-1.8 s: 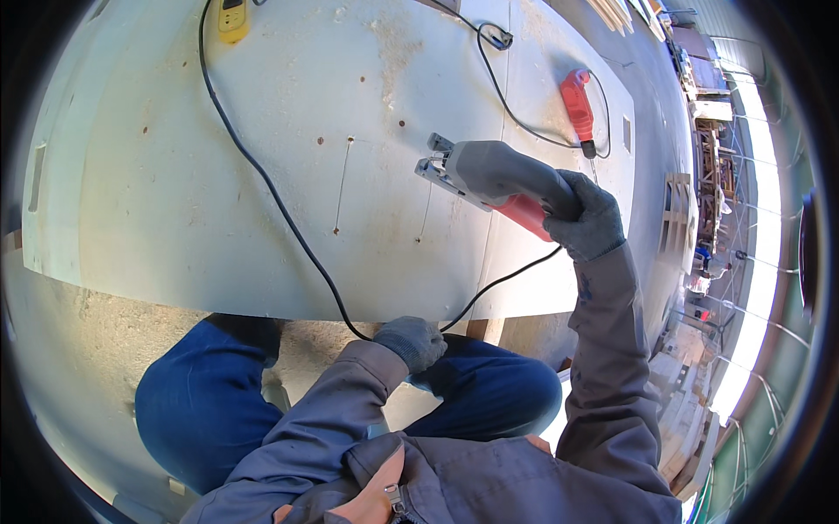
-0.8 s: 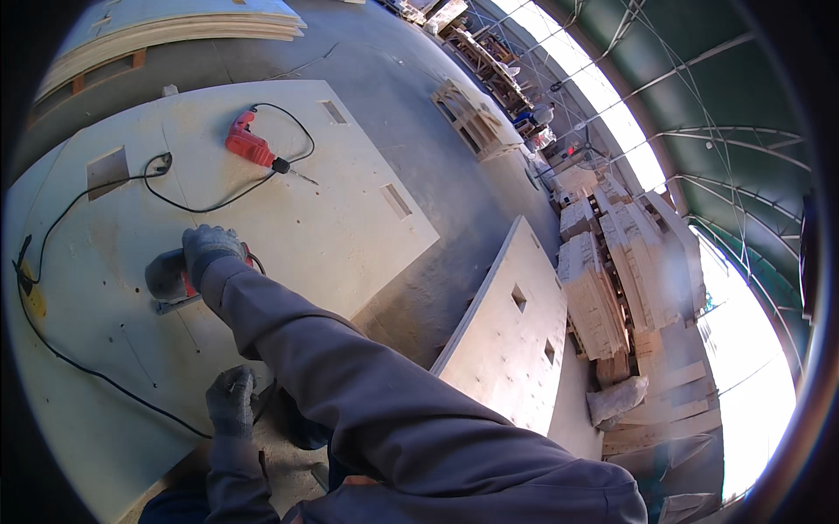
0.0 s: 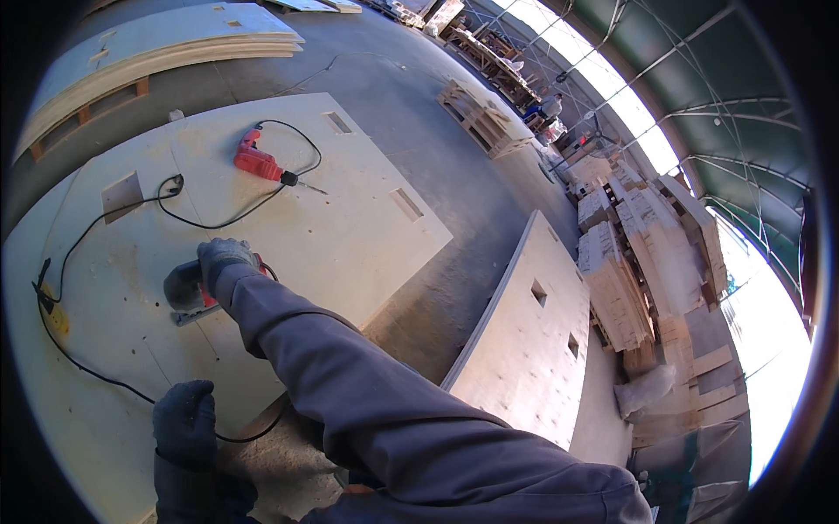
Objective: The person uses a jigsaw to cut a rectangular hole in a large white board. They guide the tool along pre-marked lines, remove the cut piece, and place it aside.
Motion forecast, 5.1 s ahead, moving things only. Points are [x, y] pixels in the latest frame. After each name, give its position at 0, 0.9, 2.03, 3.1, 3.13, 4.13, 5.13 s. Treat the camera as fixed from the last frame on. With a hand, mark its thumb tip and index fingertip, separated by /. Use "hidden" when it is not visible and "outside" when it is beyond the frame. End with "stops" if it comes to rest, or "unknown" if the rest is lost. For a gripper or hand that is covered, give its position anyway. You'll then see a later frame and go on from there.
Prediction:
grey and red jigsaw: [193, 287] [205, 280] [208, 280] [209, 281] [209, 281] [205, 280] [202, 281]
left hand: [203, 399]/[202, 389] [237, 430]/[239, 418] [256, 430]/[253, 421] [258, 431]/[255, 426] stops
right hand: [211, 280]/[207, 260] [225, 260]/[221, 251] stops

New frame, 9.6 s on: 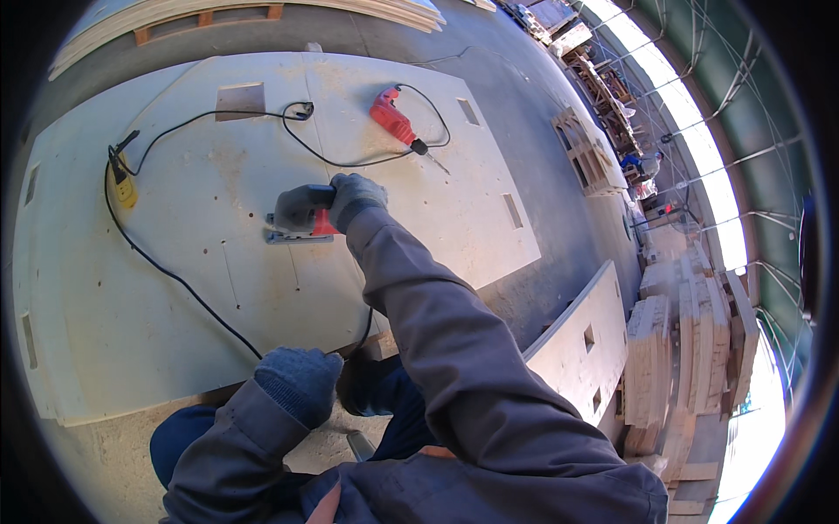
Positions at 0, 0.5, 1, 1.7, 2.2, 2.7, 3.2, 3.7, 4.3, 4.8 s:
left hand: [326, 380]/[332, 368] [327, 380]/[332, 372] [334, 385]/[334, 374] [325, 297]/[323, 292] [314, 248]/[317, 244] [312, 237]/[317, 234] [306, 243]/[312, 238] [295, 246]/[299, 241] [290, 256]/[292, 248] [293, 256]/[295, 247]
right hand: [338, 207]/[336, 194] [339, 211]/[335, 196] [340, 204]/[340, 192] [343, 198]/[341, 190] [350, 220]/[346, 206] [343, 212]/[333, 197] [338, 216]/[332, 198] [332, 221]/[326, 200] stops

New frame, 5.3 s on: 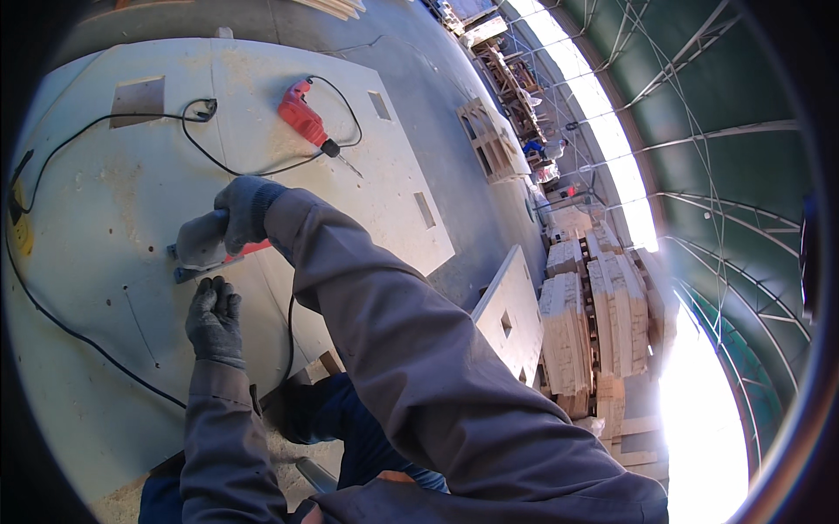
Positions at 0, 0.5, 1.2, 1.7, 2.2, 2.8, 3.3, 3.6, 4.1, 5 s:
left hand: [208, 291]/[207, 278] [209, 291]/[208, 277] [215, 295]/[212, 281] [211, 292]/[211, 279] [210, 290]/[212, 280] [210, 292]/[211, 280] [209, 289]/[210, 279] [223, 285]/[220, 276] [221, 280]/[215, 266] [215, 276]/[216, 268]
right hand: [237, 250]/[229, 227] [235, 250]/[229, 227] [237, 248]/[230, 226] [236, 251]/[230, 225] [236, 249]/[230, 226] [234, 249]/[227, 225] [231, 246]/[224, 223] [248, 248]/[235, 223] [253, 246]/[241, 220] [247, 241]/[241, 219]

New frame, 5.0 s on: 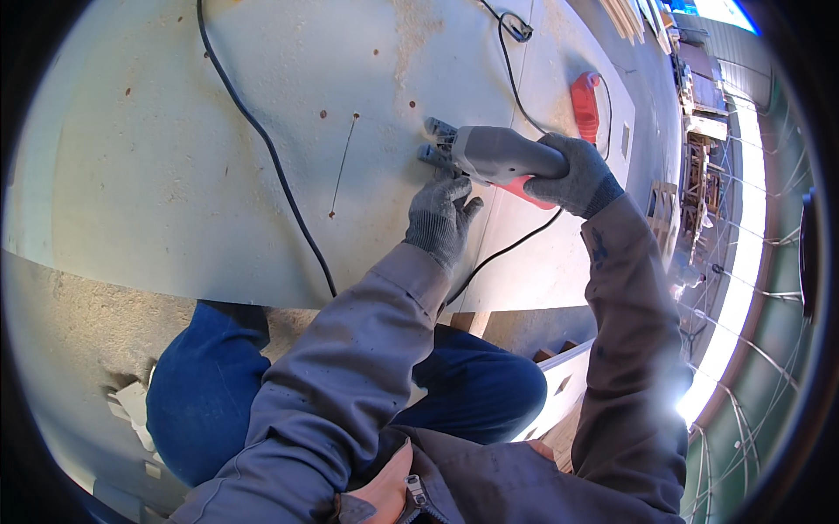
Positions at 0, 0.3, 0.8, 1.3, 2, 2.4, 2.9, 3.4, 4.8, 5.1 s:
grey and red jigsaw: [501, 157] [498, 157] [497, 157] [495, 157] [491, 155] [491, 154] [487, 152] [481, 149] [468, 142] [461, 138]
left hand: [457, 181]/[462, 175] [451, 179]/[457, 176] [455, 186]/[461, 180] [460, 185]/[462, 171] [460, 183]/[462, 169] [459, 184]/[460, 168] [457, 185]/[455, 165] [450, 183]/[449, 164] [433, 178]/[433, 160] [427, 174]/[430, 159]
right hand: [531, 187]/[533, 162] [529, 185]/[532, 164] [532, 185]/[530, 166] [530, 187]/[531, 166] [529, 183]/[530, 160] [528, 183]/[531, 159] [525, 180]/[529, 157] [521, 178]/[521, 154] [511, 170]/[513, 146] [505, 168]/[505, 140]

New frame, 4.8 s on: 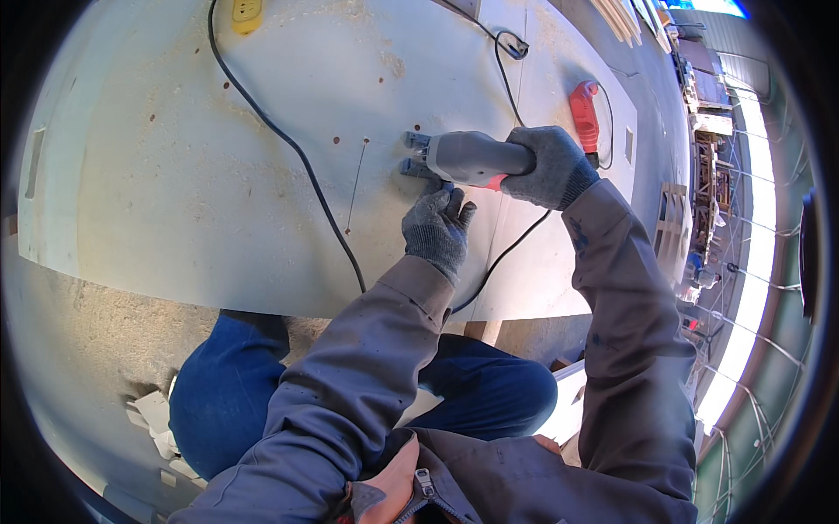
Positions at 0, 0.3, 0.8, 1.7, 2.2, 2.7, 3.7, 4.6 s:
grey and red jigsaw: [471, 159] [463, 156] [456, 152] [444, 147] [438, 144] [431, 142] [422, 138] [420, 136]
left hand: [440, 194]/[440, 177] [434, 190]/[437, 177] [426, 188]/[426, 172] [415, 185]/[417, 170] [409, 184]/[412, 166] [400, 180]/[403, 163] [393, 179]/[395, 161] [393, 179]/[396, 169]
right hand: [510, 183]/[512, 161] [504, 182]/[503, 155] [496, 177]/[499, 152] [485, 169]/[484, 142] [478, 163]/[479, 139] [472, 156]/[473, 137] [461, 154]/[464, 131] [454, 149]/[456, 123]

